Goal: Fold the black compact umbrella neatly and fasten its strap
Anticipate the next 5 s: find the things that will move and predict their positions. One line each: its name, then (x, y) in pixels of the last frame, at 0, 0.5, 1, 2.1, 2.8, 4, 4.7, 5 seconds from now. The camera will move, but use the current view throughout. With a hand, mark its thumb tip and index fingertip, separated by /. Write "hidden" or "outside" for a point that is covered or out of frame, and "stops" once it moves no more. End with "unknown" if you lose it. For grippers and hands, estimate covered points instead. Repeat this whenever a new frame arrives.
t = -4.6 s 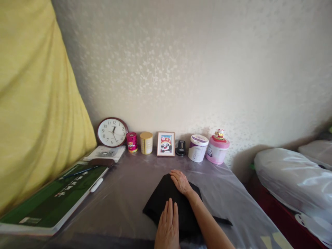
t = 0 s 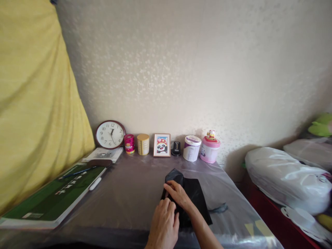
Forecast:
left hand: (174, 213)/(176, 209) (180, 218)/(179, 199) (178, 223)/(178, 198) (173, 227)/(176, 197) (174, 228)/(174, 198) (181, 213)/(181, 199) (178, 217)/(177, 196) (178, 216)/(177, 196)
right hand: (165, 184)/(165, 186) (170, 189)/(165, 189) (171, 177)/(169, 175) (199, 192)/(198, 191) (187, 180)/(184, 177) (165, 188)/(162, 186) (169, 179)/(166, 181) (177, 172)/(176, 170)

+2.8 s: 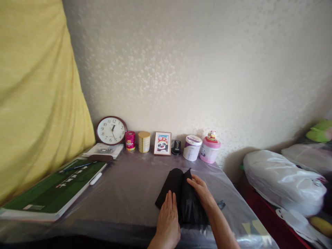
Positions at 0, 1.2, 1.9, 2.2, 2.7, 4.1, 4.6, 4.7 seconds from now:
left hand: (174, 224)/(174, 195) (181, 210)/(181, 196) (178, 214)/(177, 194) (178, 213)/(177, 194) (182, 213)/(177, 193) (174, 223)/(173, 199) (179, 209)/(183, 205) (179, 209)/(181, 199)
right hand: (189, 178)/(185, 176) (166, 185)/(163, 184) (170, 177)/(166, 179) (178, 170)/(176, 168) unknown

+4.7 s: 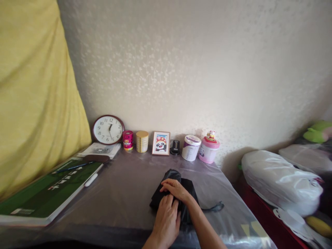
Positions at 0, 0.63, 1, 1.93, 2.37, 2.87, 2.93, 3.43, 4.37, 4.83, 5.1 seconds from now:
black compact umbrella: (174, 197) (174, 197) (173, 197) (175, 197) (174, 197) (171, 196) (171, 196) (169, 197) (168, 196) (168, 195) (171, 196)
left hand: (177, 212)/(180, 201) (174, 216)/(173, 194) (175, 215)/(173, 195) (172, 227)/(171, 193) (167, 226)/(169, 193) (167, 223)/(169, 194) (167, 223)/(168, 198) (168, 213)/(171, 210) (168, 217)/(170, 195) (170, 213)/(168, 194) (168, 214)/(168, 194)
right hand: (163, 184)/(160, 185) (169, 185)/(164, 186) (169, 173)/(165, 175) (192, 191)/(191, 194) (179, 179)/(177, 181) (165, 179)/(166, 178) (165, 180)/(165, 178) (161, 184)/(159, 183) (165, 186)/(160, 186) (166, 171)/(163, 171) (187, 173)/(184, 172)

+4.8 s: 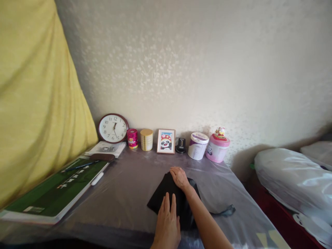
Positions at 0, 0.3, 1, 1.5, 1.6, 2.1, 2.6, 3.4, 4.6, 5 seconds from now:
left hand: (176, 216)/(174, 196) (174, 218)/(174, 196) (171, 230)/(171, 194) (170, 229)/(170, 195) (170, 230)/(171, 195) (170, 230)/(170, 195) (170, 230)/(170, 195) (171, 230)/(171, 203) (175, 221)/(174, 197) (175, 222)/(171, 196)
right hand: (172, 171)/(169, 171) (194, 174)/(191, 173) (199, 186)/(197, 193) (199, 191)/(199, 193) (199, 189)/(198, 189) (195, 184)/(193, 181) (195, 186)/(195, 191) (172, 175)/(172, 174) (171, 191)/(165, 190) (170, 174)/(166, 176)

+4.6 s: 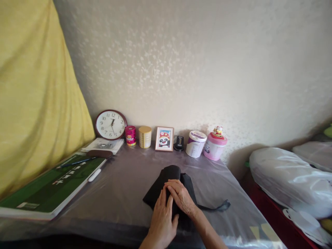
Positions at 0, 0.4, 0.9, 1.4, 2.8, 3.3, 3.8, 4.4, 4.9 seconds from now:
black compact umbrella: (170, 194) (171, 193) (171, 194) (172, 195) (175, 200) (185, 194) (174, 192) (176, 197) (176, 196)
left hand: (173, 215)/(172, 193) (173, 217)/(169, 192) (168, 222)/(166, 190) (165, 219)/(165, 189) (164, 219)/(162, 185) (167, 213)/(166, 182) (164, 214)/(158, 189) (163, 222)/(160, 192) (163, 224)/(161, 193)
right hand: (170, 186)/(164, 185) (168, 171)/(164, 172) (184, 181)/(181, 180) (194, 184)/(191, 183) (202, 192)/(198, 190) unknown

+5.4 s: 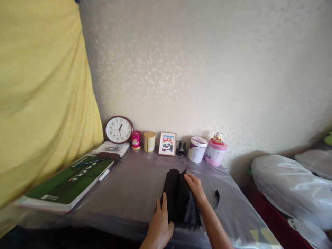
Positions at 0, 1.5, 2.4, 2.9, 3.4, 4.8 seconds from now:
left hand: (166, 224)/(164, 193) (171, 220)/(169, 195) (170, 223)/(167, 194) (168, 227)/(167, 195) (165, 229)/(166, 196) (170, 215)/(170, 200)
right hand: (185, 174)/(182, 175) (167, 183)/(162, 185) (196, 183)/(194, 184) (192, 189)/(190, 193) (175, 179)/(174, 177) (166, 189)/(161, 191)

